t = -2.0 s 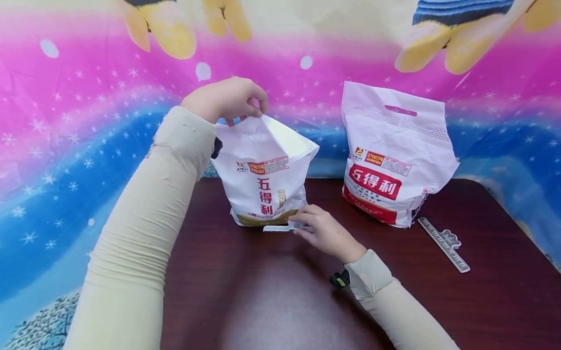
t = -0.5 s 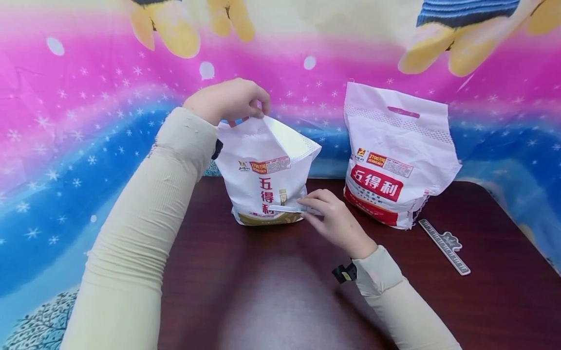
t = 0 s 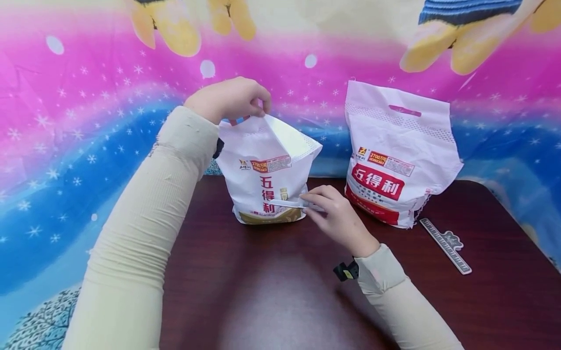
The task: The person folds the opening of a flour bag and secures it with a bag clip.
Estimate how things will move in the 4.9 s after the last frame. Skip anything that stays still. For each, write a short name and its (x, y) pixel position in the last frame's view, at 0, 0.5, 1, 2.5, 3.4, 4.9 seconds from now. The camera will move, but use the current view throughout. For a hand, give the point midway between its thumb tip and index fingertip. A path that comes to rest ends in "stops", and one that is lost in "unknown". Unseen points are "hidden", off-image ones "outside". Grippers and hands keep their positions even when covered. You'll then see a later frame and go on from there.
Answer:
long white bag clip: (295, 204) (297, 198) (302, 193) (319, 167) (319, 158) (316, 139)
right hand: (305, 206) (308, 201) (313, 195) (329, 169) (332, 156) (326, 132)

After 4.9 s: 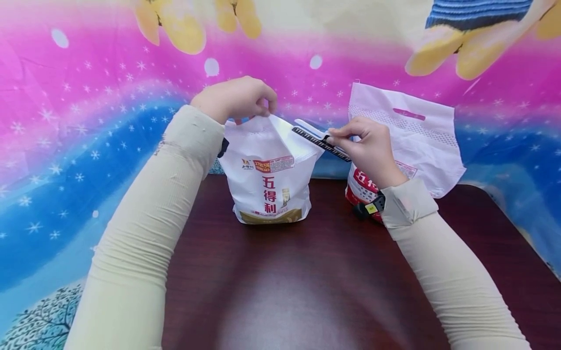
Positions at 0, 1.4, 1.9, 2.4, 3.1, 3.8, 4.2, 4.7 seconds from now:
long white bag clip: (321, 141) (311, 141) (307, 141) (305, 139) (300, 137) stops
right hand: (332, 134) (319, 135) (315, 135) (313, 134) (309, 132) stops

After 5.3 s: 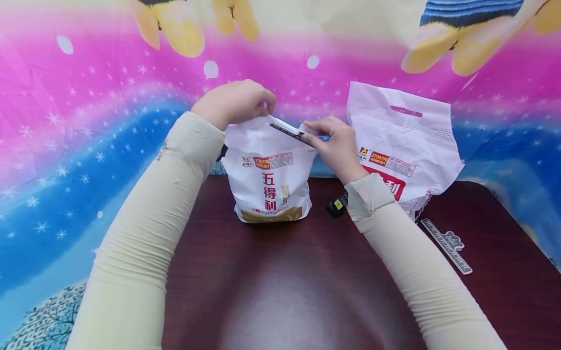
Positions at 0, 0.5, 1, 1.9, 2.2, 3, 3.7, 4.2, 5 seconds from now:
left hand: (271, 112) (272, 112) (272, 112) (271, 113) (270, 113) (270, 115) (287, 119) (317, 118) (371, 108)
right hand: (307, 127) (308, 127) (307, 128) (310, 132) (313, 134) (325, 145) (349, 152) (371, 153) (424, 153)

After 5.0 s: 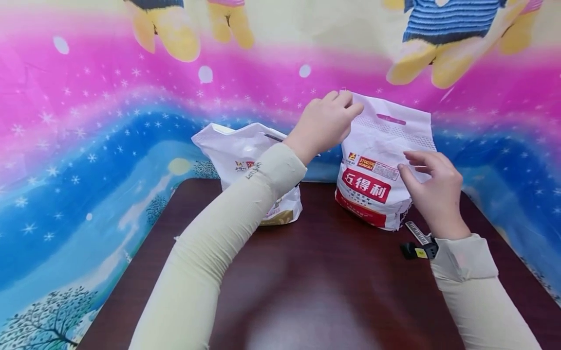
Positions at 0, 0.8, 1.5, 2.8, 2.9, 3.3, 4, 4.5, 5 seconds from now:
left hand: (360, 115) (377, 117) (385, 120) (398, 112) (400, 113) (409, 122) (406, 119) (401, 122) (399, 126)
right hand: (408, 157) (446, 162) (444, 176) (433, 178) (433, 179) (426, 180) (428, 177) (424, 170) (421, 165)

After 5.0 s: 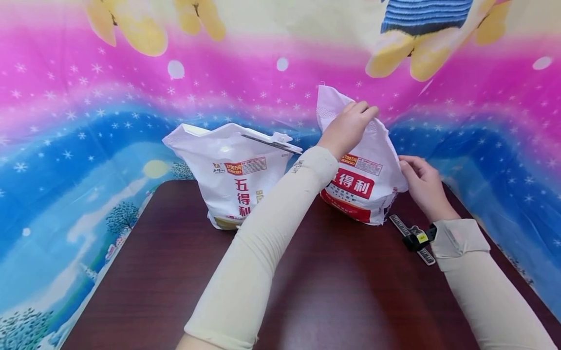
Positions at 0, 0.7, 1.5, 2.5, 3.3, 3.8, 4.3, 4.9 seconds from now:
left hand: (380, 120) (378, 119) (402, 143) (396, 158) (391, 154) (387, 147) (378, 138) (367, 128)
right hand: (402, 159) (393, 165) (392, 166) (396, 168) stops

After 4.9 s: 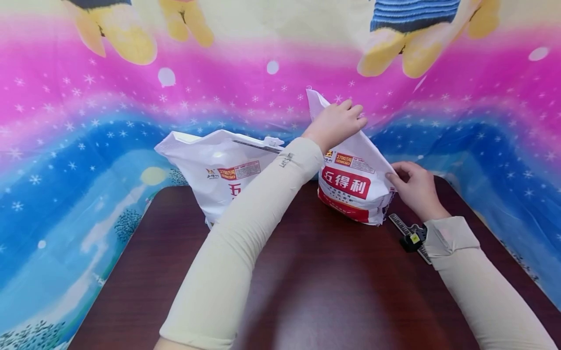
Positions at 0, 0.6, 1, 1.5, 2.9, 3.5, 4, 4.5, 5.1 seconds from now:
left hand: (360, 127) (358, 119) (358, 117) (354, 122) (350, 124) (350, 123) (350, 122) (347, 122) (344, 125)
right hand: (391, 171) (393, 174) (394, 175) (393, 176) (399, 185) (407, 197) (415, 211) (417, 218) (420, 229)

